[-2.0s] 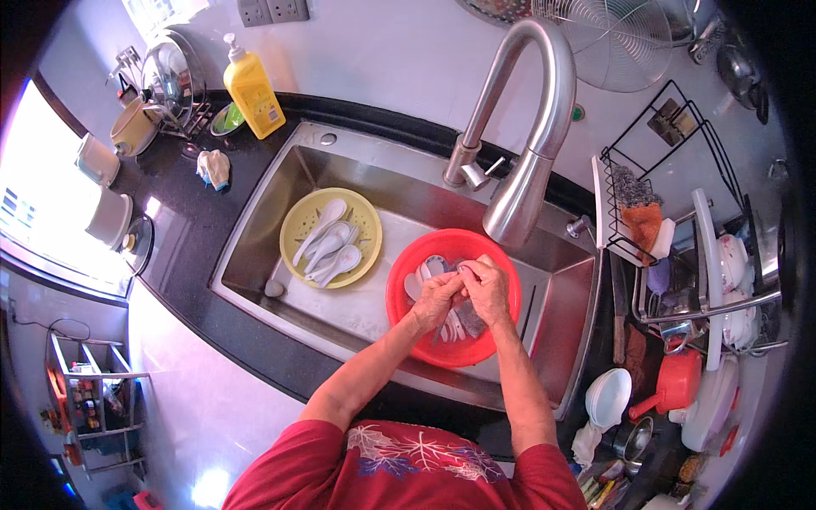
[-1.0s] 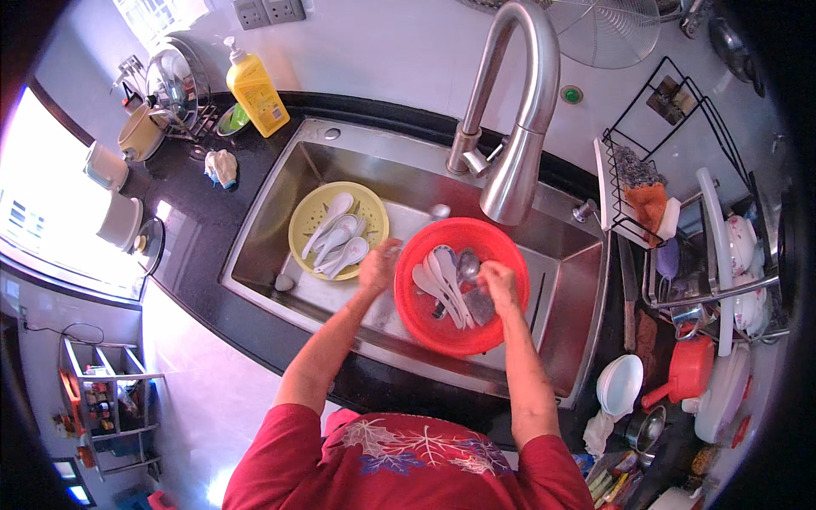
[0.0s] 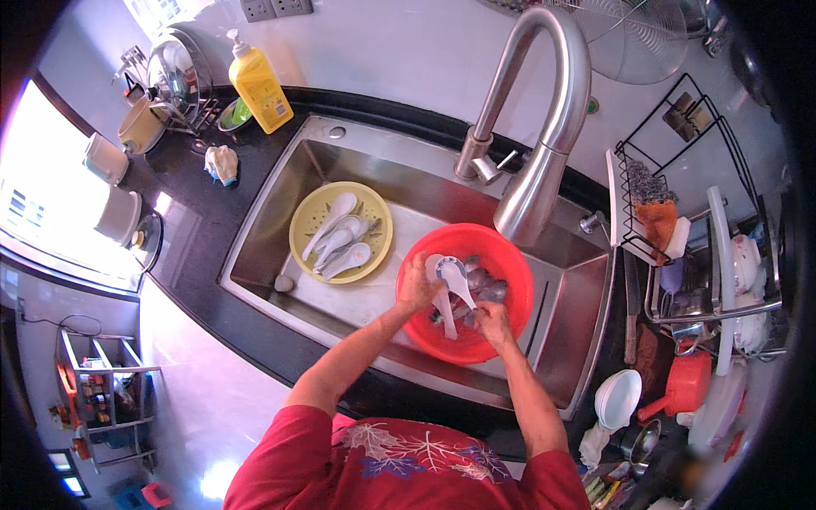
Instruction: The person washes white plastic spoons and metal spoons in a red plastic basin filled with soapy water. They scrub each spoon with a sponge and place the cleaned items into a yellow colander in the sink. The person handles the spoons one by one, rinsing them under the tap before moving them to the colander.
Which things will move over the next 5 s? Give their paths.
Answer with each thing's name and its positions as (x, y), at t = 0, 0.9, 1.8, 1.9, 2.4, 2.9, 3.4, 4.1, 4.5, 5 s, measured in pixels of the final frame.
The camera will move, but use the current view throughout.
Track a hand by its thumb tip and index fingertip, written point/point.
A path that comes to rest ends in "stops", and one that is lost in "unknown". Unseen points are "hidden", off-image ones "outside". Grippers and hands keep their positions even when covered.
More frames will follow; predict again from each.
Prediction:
grey scouring sponge: (488, 298) (488, 298) (466, 306) (468, 285) (482, 269) (463, 322) (496, 248) (495, 305) (463, 266) (490, 313)
white spoon with blue pattern: (456, 280) (465, 257) (452, 267) (468, 262) (477, 269) (455, 272) (482, 278) (455, 270) stops
left hand: (441, 281)/(424, 253) (473, 278)/(483, 281) (449, 289)/(454, 282) (459, 286)/(465, 285) (464, 292)/(465, 287) (445, 279)/(450, 278) (473, 285)/(471, 310) (449, 271)/(460, 278) (445, 272)/(460, 272) (439, 263)/(454, 272)
right hand: (477, 311)/(471, 309) (474, 292)/(468, 292) (468, 305)/(465, 292) (468, 282)/(466, 270) (476, 283)/(478, 274) (461, 326)/(458, 317) (489, 250)/(493, 241) (487, 322)/(491, 316) (455, 272)/(461, 262) (478, 329)/(479, 324)

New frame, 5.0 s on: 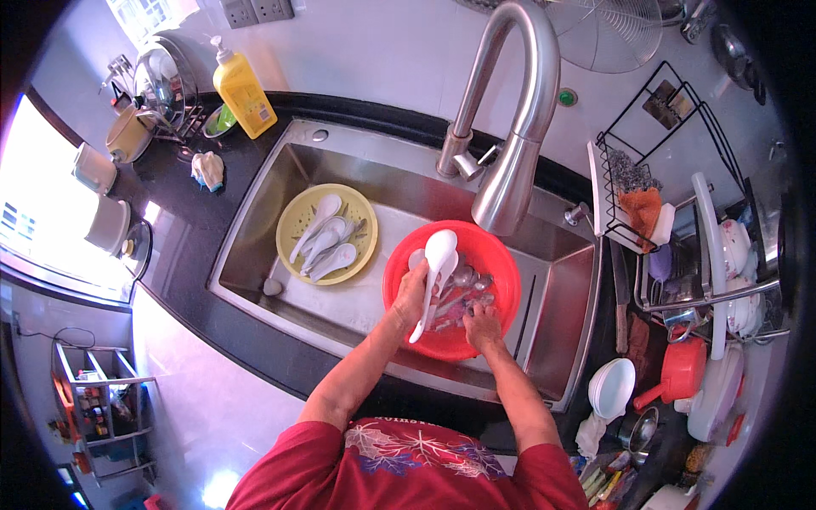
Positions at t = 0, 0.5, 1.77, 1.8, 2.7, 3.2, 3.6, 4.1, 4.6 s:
grey scouring sponge: (477, 307) (448, 281) (471, 325) (472, 324) (446, 319) (452, 309) (458, 279) (471, 266) (464, 271)
white spoon with blue pattern: (436, 264) (448, 262) (323, 227) stops
white plastic spoon: hidden hidden hidden hidden hidden (441, 276) (449, 288) stops
left hand: (425, 260)/(440, 269) (432, 263)/(446, 277) (321, 239)/(313, 227) (320, 240)/(313, 227) (440, 290)/(431, 289) (432, 289)/(424, 286) (448, 305)/(450, 298) (459, 309)/(462, 295) (450, 306)/(452, 290)
right hand: (467, 326)/(468, 321) (443, 279)/(443, 272) (471, 325)/(470, 319) (472, 325)/(470, 319) (457, 319)/(455, 310) (454, 309)/(454, 297) (464, 284)/(467, 273) (476, 268)/(478, 258) (468, 271)/(475, 264)

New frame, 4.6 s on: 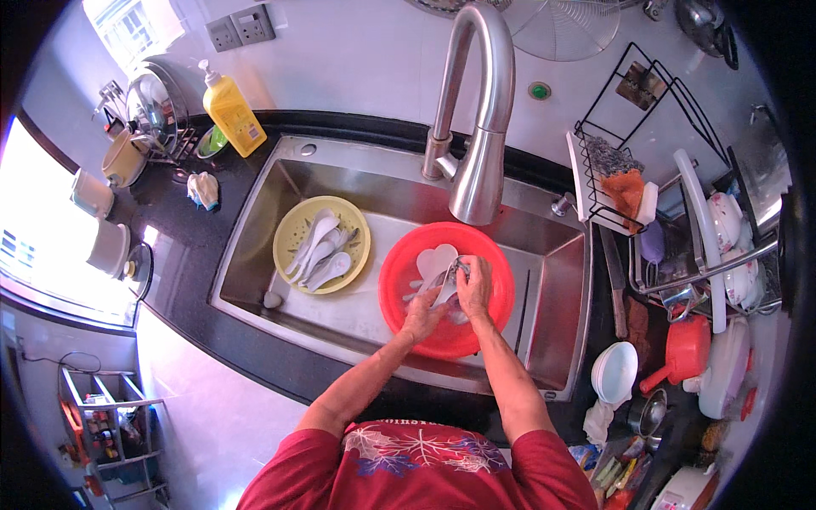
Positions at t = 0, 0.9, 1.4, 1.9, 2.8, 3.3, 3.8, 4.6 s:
grey scouring sponge: (456, 270) (438, 270) (471, 304) (427, 279) (428, 279) (466, 323) (426, 260) (456, 332)
white plastic spoon: (446, 288) (445, 261) (436, 266) (433, 261) (422, 264) (417, 268) (427, 265) (412, 248)
left hand: (446, 306)/(447, 290) (431, 292)/(432, 279) (427, 284)/(426, 271) (423, 277)/(429, 298) (420, 275)/(434, 273) (413, 270)/(421, 266) (420, 271)/(433, 268) (412, 260)/(400, 249)
right hand: (461, 270)/(467, 262) (446, 270)/(446, 260) (474, 314)/(473, 303) (435, 283)/(437, 273) (432, 288)/(435, 279) (469, 328)/(465, 319) (433, 266)/(437, 256) (461, 337)/(460, 336)

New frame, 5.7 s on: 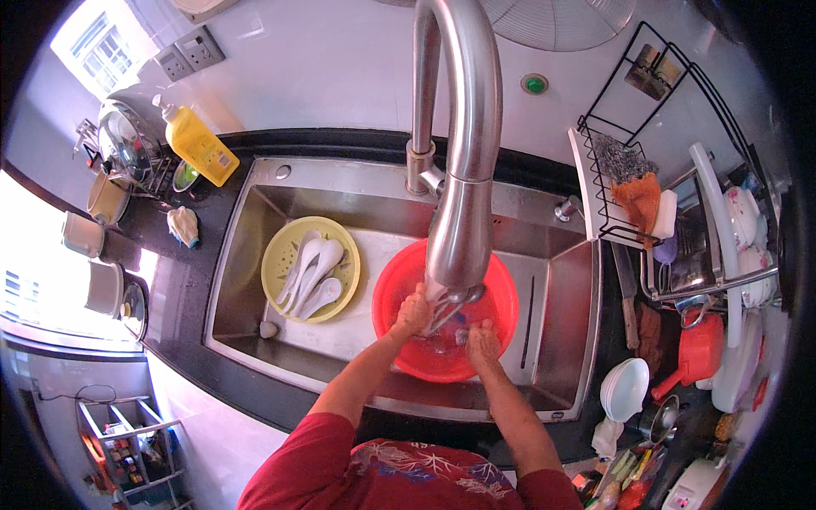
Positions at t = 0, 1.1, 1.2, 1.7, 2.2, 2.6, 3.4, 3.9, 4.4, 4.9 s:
grey scouring sponge: (465, 337) (446, 318) (455, 306) (474, 308) (446, 350) (447, 298) (451, 326) (436, 341) (415, 346) (448, 346)
cream plastic serving spoon: hidden (437, 376) (440, 379) (456, 354) (429, 331) (435, 339) (435, 328) (414, 316) (408, 327) (401, 325)
left hand: (427, 300)/(423, 292) (442, 319)/(448, 326) (443, 324)/(450, 328) (454, 336)/(457, 335) (430, 318)/(436, 305) (441, 327)/(446, 321) (439, 326)/(448, 317) (428, 313)/(429, 298) (411, 292)/(438, 292) (425, 311)/(429, 301)
right hand: (469, 338)/(470, 333) (447, 300)/(454, 293) (456, 286)/(462, 284) (473, 287)/(481, 278) (451, 345)/(452, 340) (453, 290)/(454, 283) (459, 310)/(459, 307) (447, 330)/(440, 321) (431, 316)/(427, 306) (460, 321)/(469, 325)

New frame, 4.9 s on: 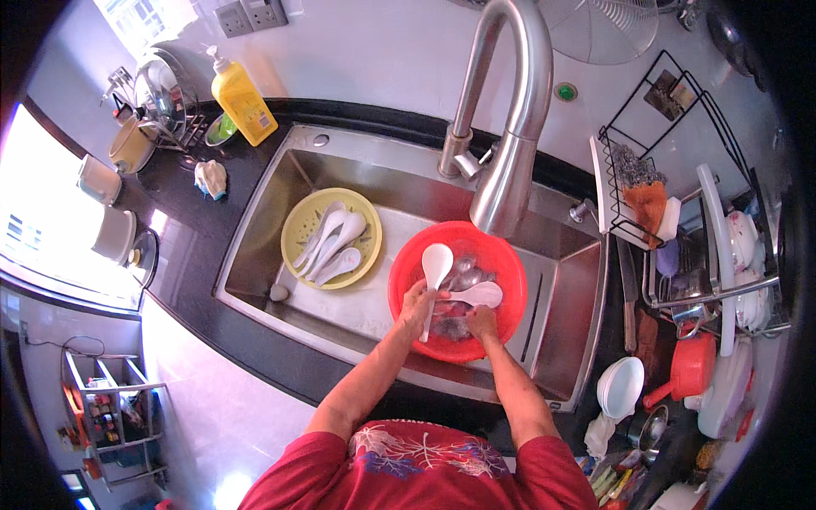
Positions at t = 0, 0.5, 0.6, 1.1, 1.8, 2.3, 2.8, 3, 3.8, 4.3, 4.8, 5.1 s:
grey scouring sponge: (455, 326) (446, 320) (446, 320) (446, 320) (446, 320) (446, 320) (461, 324) (477, 274) (453, 261) (476, 302) (438, 291) (479, 269)
cream plastic serving spoon: (435, 272) (455, 269) (457, 270) (447, 261) (468, 247) (371, 225) (336, 268) stops
white plastic rice paddle: (477, 296) (455, 307) (453, 304) (456, 292) (460, 276) (460, 276) (460, 276) (460, 276) (446, 276) (434, 279) (446, 271) (452, 282)
left hand: (436, 290)/(440, 282) (434, 289)/(427, 284) (427, 290)/(417, 286) (442, 271)/(446, 259) (465, 274)/(475, 280) (365, 254)/(364, 254) (363, 249)/(360, 232) (432, 284)/(431, 271) (445, 296)/(442, 306) (430, 295)/(435, 303) (425, 283)/(435, 309) (436, 292)/(445, 312)
right hand: (466, 308)/(473, 314) (473, 296)/(471, 288) (477, 295)/(475, 288) (466, 299)/(460, 290) (453, 302)/(446, 312) (462, 316)/(460, 308) (464, 320)/(463, 316) (478, 280)/(480, 272) (451, 275)/(450, 265) (474, 311)/(473, 300) (439, 289)/(430, 277) (480, 269)/(478, 255)

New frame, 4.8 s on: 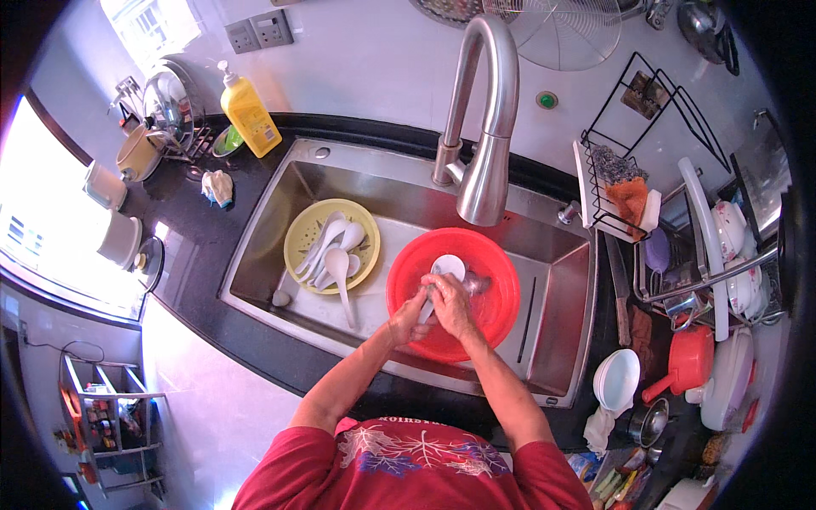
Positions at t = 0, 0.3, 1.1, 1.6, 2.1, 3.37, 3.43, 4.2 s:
grey scouring sponge: (435, 288) (475, 270) (469, 253) (482, 285) (431, 278) (462, 316) (451, 314) (447, 325)
white plastic rice paddle: (444, 274) (450, 286) (454, 283) (446, 274) (426, 261) (431, 276) (433, 277) (455, 290)
left hand: (424, 286)/(434, 311) (434, 294)/(443, 314) (446, 302)/(450, 303) (435, 295)/(438, 295) (423, 278)/(440, 276) (425, 279)/(435, 286) (427, 280)/(438, 291) (425, 307)/(421, 299)
right hand: (437, 291)/(429, 280) (477, 273)/(475, 260) (465, 252)/(471, 238) (484, 287)/(489, 272) (429, 290)/(434, 271) (462, 319)/(462, 305) (453, 309)/(452, 298) (456, 291)/(452, 291)

